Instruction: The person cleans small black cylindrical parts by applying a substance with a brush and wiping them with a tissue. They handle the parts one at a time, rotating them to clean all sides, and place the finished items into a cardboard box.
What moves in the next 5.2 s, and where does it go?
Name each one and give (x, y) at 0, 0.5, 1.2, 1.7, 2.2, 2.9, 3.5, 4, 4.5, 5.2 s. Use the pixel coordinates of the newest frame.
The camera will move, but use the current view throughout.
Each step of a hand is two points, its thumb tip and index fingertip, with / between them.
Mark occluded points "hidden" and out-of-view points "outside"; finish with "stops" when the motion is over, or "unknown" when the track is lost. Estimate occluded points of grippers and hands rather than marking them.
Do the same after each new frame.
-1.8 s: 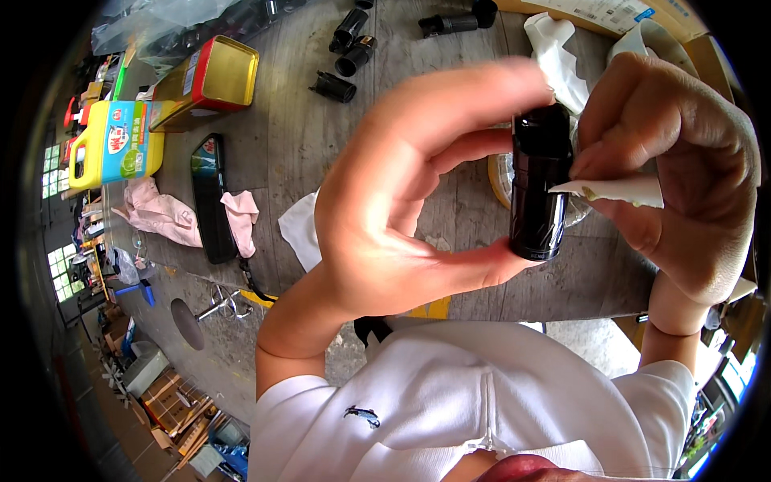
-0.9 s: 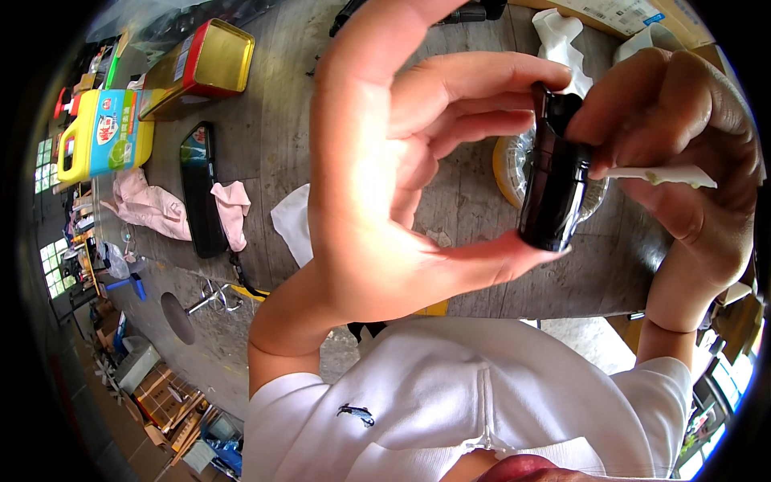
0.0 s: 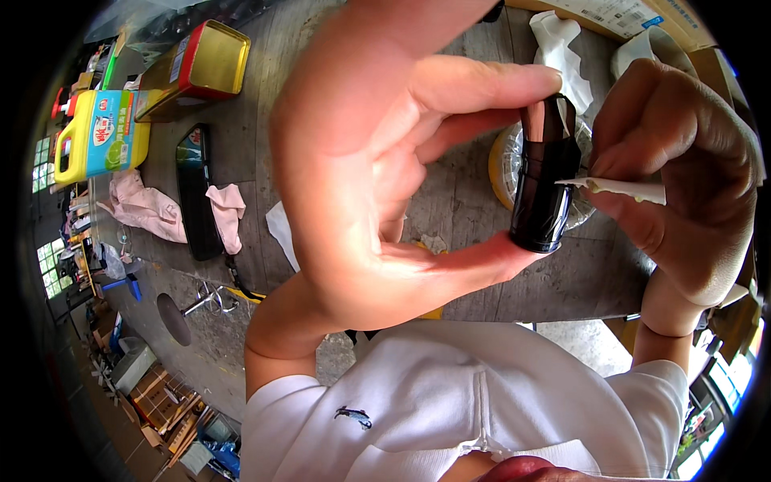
black cylindrical plastic part: hidden hidden (559, 184) (513, 159) (516, 86) (517, 434) (453, 413) (437, 411) (382, 334) (271, 285)
small white paper piece: (617, 188) (678, 176) hidden (656, 370) (529, 383) hidden hidden hidden hidden hidden
white wiping cloth: (281, 231) (281, 231) (281, 231) (281, 231) (281, 231) (281, 231) (281, 231) (281, 231) (281, 231) (313, 220)
right hand: (590, 206)/(616, 177) (554, 216)/(591, 190) unknown

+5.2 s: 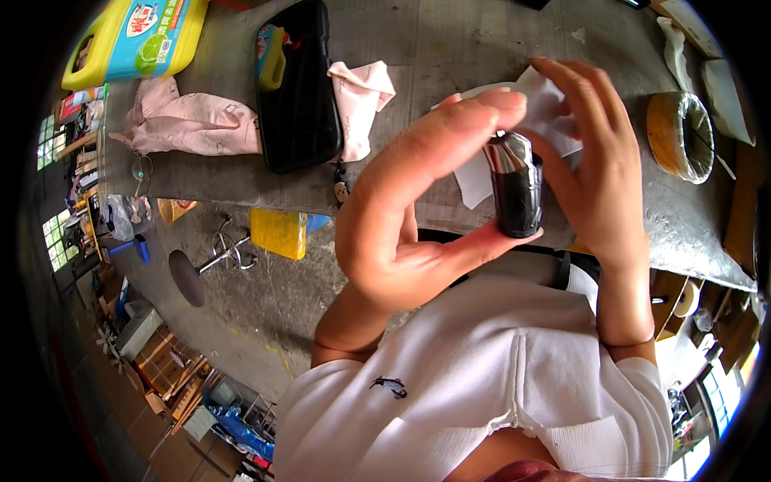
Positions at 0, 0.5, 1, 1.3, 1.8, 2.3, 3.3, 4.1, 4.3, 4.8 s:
black cylindrical plastic part: (516, 184) (523, 169) (556, 191) (572, 202) (556, 196) (562, 202) (577, 218) (563, 143) (589, 214) (593, 219)
white wiping cloth: (530, 120) (566, 122) (593, 125) (608, 127) (587, 125) (604, 141) (594, 147) (571, 195) (628, 125) (586, 149)
left hand: (526, 242)/(477, 99) (519, 197)/(504, 97) (526, 187)/(586, 84) (549, 208)/(590, 90) (543, 201)/(570, 105) (529, 188)/(583, 88) (556, 323)/(561, 89) (581, 260)/(540, 75) (587, 262)/(554, 97) (578, 207)/(602, 144)
right hand: (541, 136)/(546, 74) (572, 165)/(586, 141) (562, 204)/(584, 168) (594, 190)/(607, 157) (564, 193)/(598, 167) (558, 203)/(604, 191) (604, 196)/(548, 129) (584, 285)/(603, 233) (679, 164)/(670, 127) (571, 207)/(607, 165)

